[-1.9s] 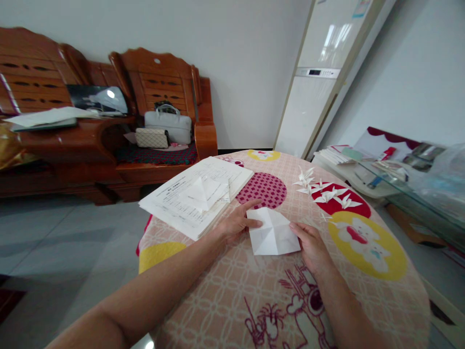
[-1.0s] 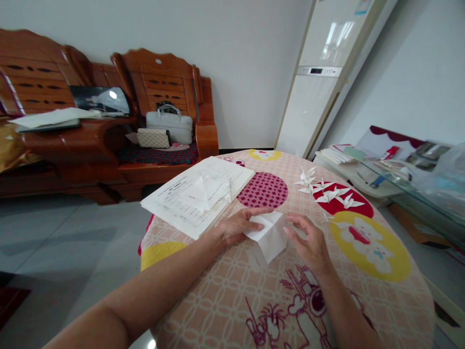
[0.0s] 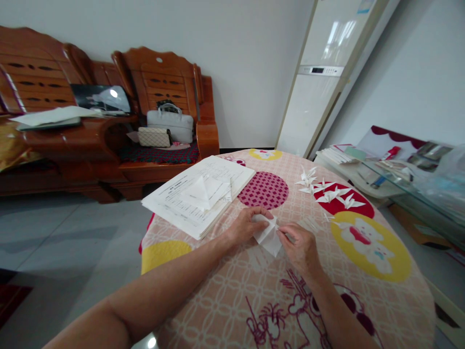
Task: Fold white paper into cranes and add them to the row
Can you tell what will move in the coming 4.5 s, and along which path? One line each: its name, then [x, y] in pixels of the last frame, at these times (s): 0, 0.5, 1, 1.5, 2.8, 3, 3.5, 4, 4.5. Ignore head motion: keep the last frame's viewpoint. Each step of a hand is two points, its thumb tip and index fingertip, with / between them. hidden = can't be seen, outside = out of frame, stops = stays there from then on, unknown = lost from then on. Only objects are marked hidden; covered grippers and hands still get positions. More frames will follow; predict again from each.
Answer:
white origami paper sheet: [268, 235] [271, 235] [273, 236] [275, 237] [273, 239] [273, 239] [272, 245] [272, 244] [275, 246]
left hand: [271, 225]/[270, 220] [269, 223]/[272, 218] [272, 223]/[273, 222] [274, 223]/[275, 225] [277, 224]/[272, 225] [275, 222]/[271, 223] [271, 227]/[269, 230] [270, 228]/[270, 227] [271, 236]/[277, 242]

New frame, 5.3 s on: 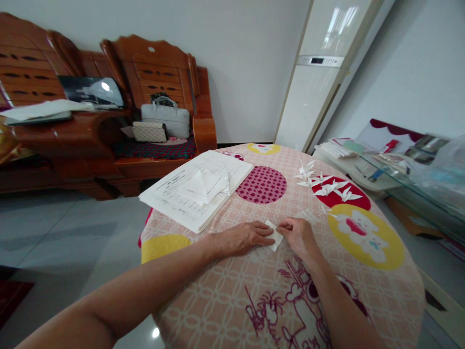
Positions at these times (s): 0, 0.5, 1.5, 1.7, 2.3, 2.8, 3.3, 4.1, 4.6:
white origami paper sheet: [274, 237] [273, 237] [269, 235] [273, 238] [271, 224] [267, 224] [269, 233] stops
left hand: [263, 245]/[279, 247] [258, 249]/[277, 254] [266, 221]/[266, 212] [269, 228]/[271, 213] [274, 222]/[271, 207] [269, 224]/[266, 206] [268, 231]/[276, 211] [267, 245]/[271, 238] [268, 240]/[271, 242]
right hand: [279, 228]/[277, 231] [279, 228]/[277, 231] [280, 231]/[279, 232] [281, 230]/[279, 231] [280, 224]/[285, 232] [281, 223]/[281, 229] [280, 232]/[275, 234] [281, 244]/[273, 240] [277, 244]/[272, 243]

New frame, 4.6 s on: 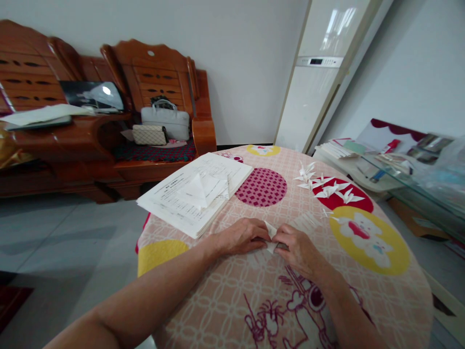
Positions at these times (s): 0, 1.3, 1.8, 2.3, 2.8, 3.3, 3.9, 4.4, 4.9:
left hand: [268, 245]/[271, 247] [265, 237]/[263, 240] [265, 237]/[262, 239] [265, 236]/[261, 237] [265, 235]/[261, 237] [252, 238]/[255, 240] stops
right hand: [277, 248]/[272, 248] [276, 241]/[277, 247] [277, 241]/[277, 246] [276, 240]/[278, 245] [276, 237]/[280, 244] [277, 238]/[274, 239] [277, 240]/[276, 240] [278, 241]/[276, 239] [275, 239]/[275, 244]

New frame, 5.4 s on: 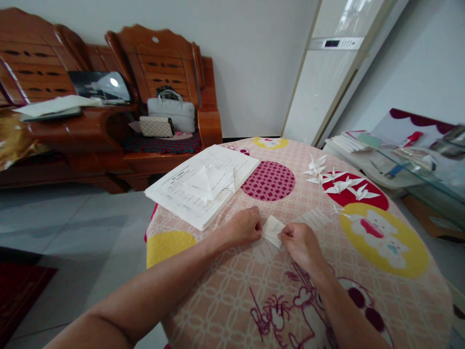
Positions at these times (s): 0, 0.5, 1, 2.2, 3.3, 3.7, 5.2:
left hand: [256, 231]/[258, 232] [256, 227]/[259, 232] [268, 230]/[259, 228] [267, 242]/[276, 246] [254, 236]/[261, 245] [254, 234]/[259, 242] [265, 231]/[271, 220]
right hand: [282, 235]/[281, 240] [282, 234]/[281, 239] [282, 234]/[281, 239] [283, 233]/[285, 238] [286, 237]/[287, 229] [282, 234]/[287, 238] [281, 235]/[277, 219]

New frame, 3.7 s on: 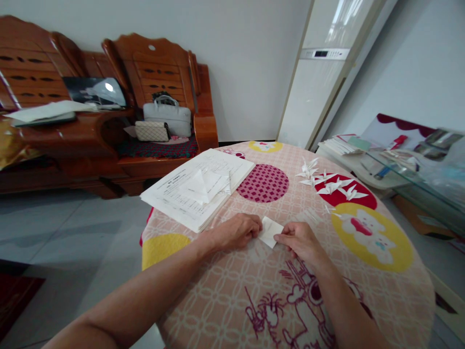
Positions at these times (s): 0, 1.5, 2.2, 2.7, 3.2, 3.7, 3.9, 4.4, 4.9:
left hand: [249, 235]/[254, 243] [260, 232]/[265, 221] [255, 239]/[264, 240] [258, 241]/[263, 243] [259, 241]/[261, 243] [258, 237]/[261, 241] [258, 237]/[259, 240] [256, 234]/[257, 238] [256, 233]/[257, 238]
right hand: [277, 235]/[281, 238] [275, 235]/[272, 220] [277, 242]/[265, 242] [270, 247]/[265, 244] [266, 246]/[268, 251] [268, 238]/[267, 246] stops

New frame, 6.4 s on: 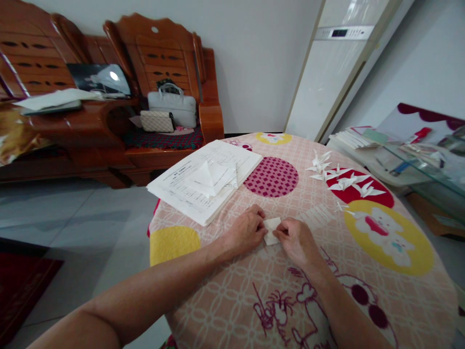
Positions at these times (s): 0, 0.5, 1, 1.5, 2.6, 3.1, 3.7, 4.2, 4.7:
left hand: [264, 229]/[264, 236] [264, 230]/[263, 236] [267, 232]/[273, 230] [265, 231]/[273, 228] [269, 233]/[276, 240] [269, 233]/[276, 239] [269, 232]/[277, 239] [268, 240]/[276, 243] [267, 239]/[274, 242]
right hand: [276, 231]/[279, 239] [277, 232]/[278, 239] [277, 232]/[278, 238] [276, 231]/[277, 238] [282, 234]/[281, 239] [288, 236]/[285, 240] stops

